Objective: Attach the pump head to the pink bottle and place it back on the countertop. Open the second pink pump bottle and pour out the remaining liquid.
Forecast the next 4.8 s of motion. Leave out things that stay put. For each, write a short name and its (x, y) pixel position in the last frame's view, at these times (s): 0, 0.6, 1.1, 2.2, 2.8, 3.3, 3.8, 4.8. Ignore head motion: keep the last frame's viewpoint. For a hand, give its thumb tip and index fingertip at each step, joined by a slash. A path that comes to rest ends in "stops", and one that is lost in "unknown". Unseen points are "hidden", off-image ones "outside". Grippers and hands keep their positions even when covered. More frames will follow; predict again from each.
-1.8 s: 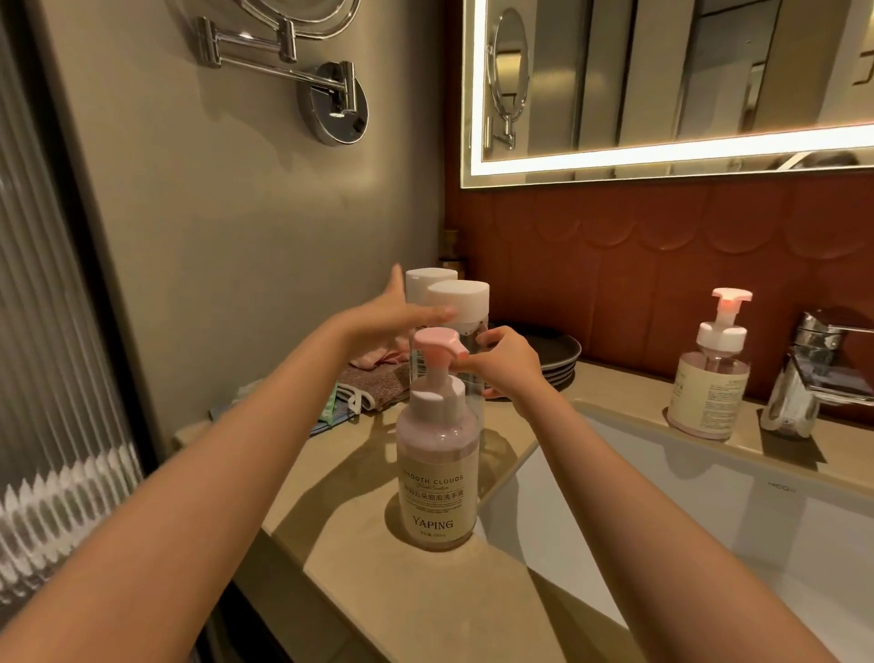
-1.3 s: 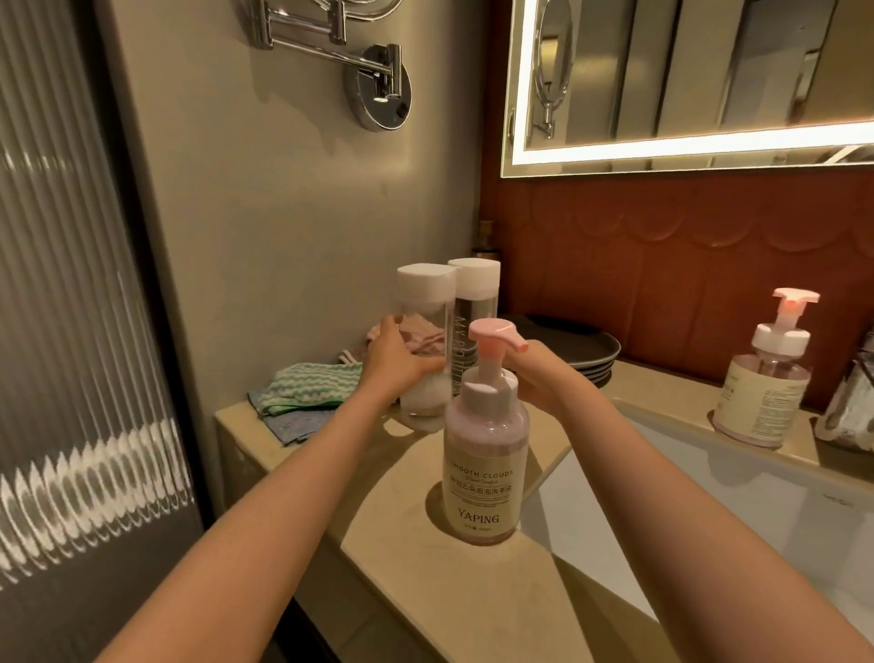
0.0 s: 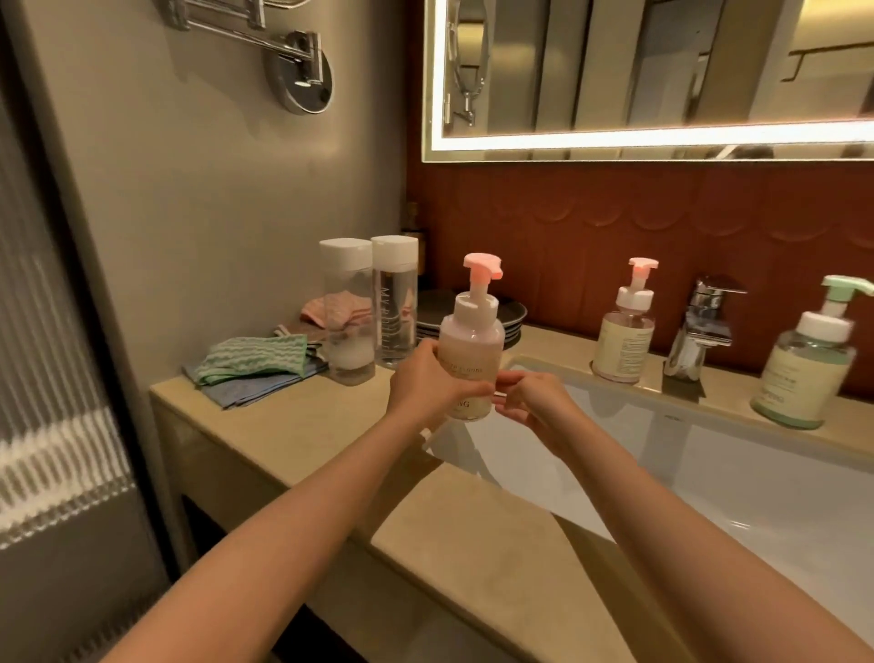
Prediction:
pink pump bottle with cloudy soap: (470, 355) (559, 323) (562, 320) stops
clear pink soap bottle: (623, 344) (623, 344) (623, 344) (538, 351) (378, 399) (376, 403) (387, 400) (385, 396)
pink and white pump head: (638, 284) (638, 284) (638, 284) (562, 276) (378, 303) (381, 303) (388, 312) (292, 257)
left hand: (498, 381)/(452, 346) (570, 341)/(553, 326) (577, 340)/(534, 310) (559, 300)/(535, 279) (401, 326)/(387, 311) (407, 321)/(352, 288) (382, 291)/(365, 277) (330, 252)/(293, 226)
right hand: (503, 410)/(485, 379) (563, 350)/(565, 336) (574, 348)/(575, 328) (531, 340)/(556, 325) (352, 386)/(402, 338) (347, 385)/(402, 344) (356, 381)/(409, 347) (353, 378)/(414, 345)

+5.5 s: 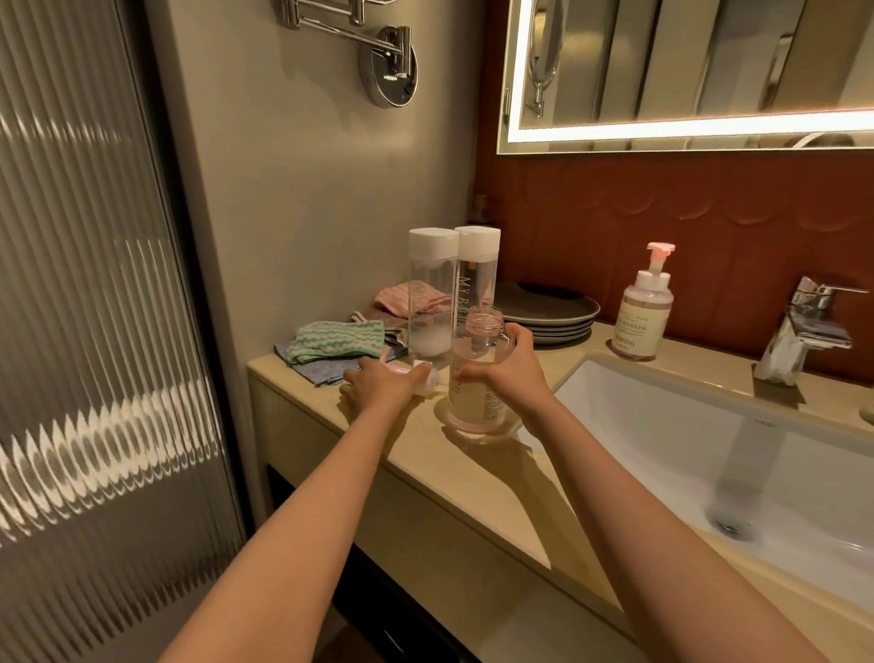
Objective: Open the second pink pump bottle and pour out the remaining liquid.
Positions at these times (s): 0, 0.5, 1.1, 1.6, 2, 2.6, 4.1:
tall clear water bottle: (477, 288) (477, 288) (477, 288) (506, 290) (576, 320) (558, 388) (544, 394)
white bottle cap: (478, 243) (478, 243) (478, 243) (510, 238) (580, 242) (571, 284) (549, 281)
left hand: (426, 362)/(372, 362) (411, 339)/(366, 327) (470, 232)/(471, 207) (504, 243)/(512, 210) (596, 242)/(590, 213) (611, 288)/(598, 259) (592, 283)/(534, 260)
right hand: (454, 369)/(504, 320) (498, 283)/(525, 281) (463, 285)/(506, 258) (482, 271)/(513, 258) (546, 300)/(572, 273) (528, 358)/(557, 319) (500, 349)/(555, 315)

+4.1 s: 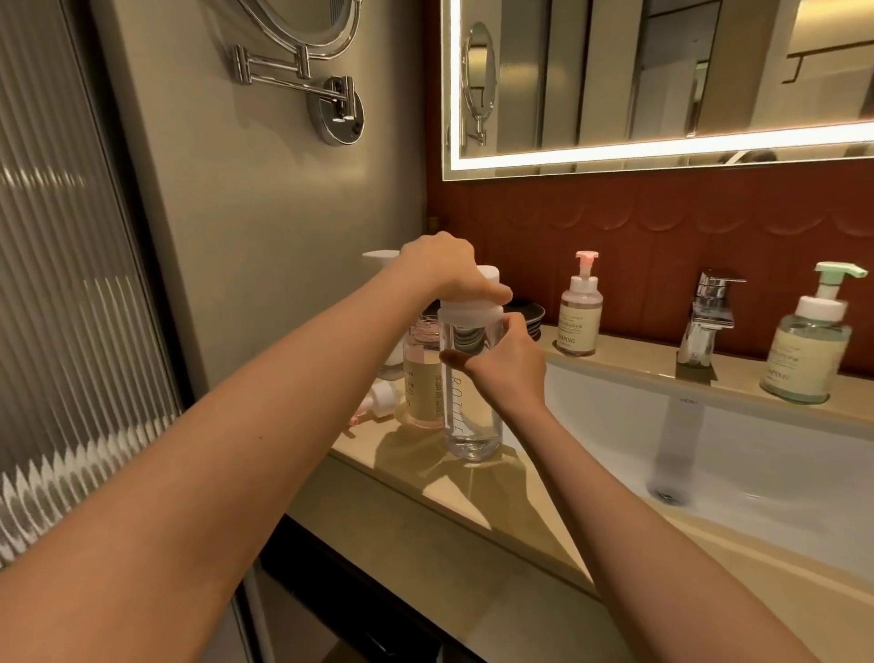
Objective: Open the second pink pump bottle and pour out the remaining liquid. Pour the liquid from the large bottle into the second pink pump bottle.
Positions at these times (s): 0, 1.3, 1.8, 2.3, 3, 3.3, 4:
clear pink soap bottle: (423, 377) (423, 377) (423, 377) (444, 382) stops
tall clear water bottle: (472, 380) (475, 378) (483, 377) (525, 366) (517, 352) (517, 340) (527, 325)
white bottle cap: (475, 288) (377, 440) (377, 421) (349, 413) stops
left hand: (510, 287)/(466, 272) (412, 446)/(395, 378) (425, 424)/(388, 353) (476, 353)/(424, 320) (467, 359)/(424, 327) stops
right hand: (440, 348)/(486, 317) (439, 348)/(503, 325) (454, 356)/(502, 331) (492, 353)/(525, 323) (485, 360)/(501, 315) (495, 353)/(500, 304) (504, 341)/(495, 289)

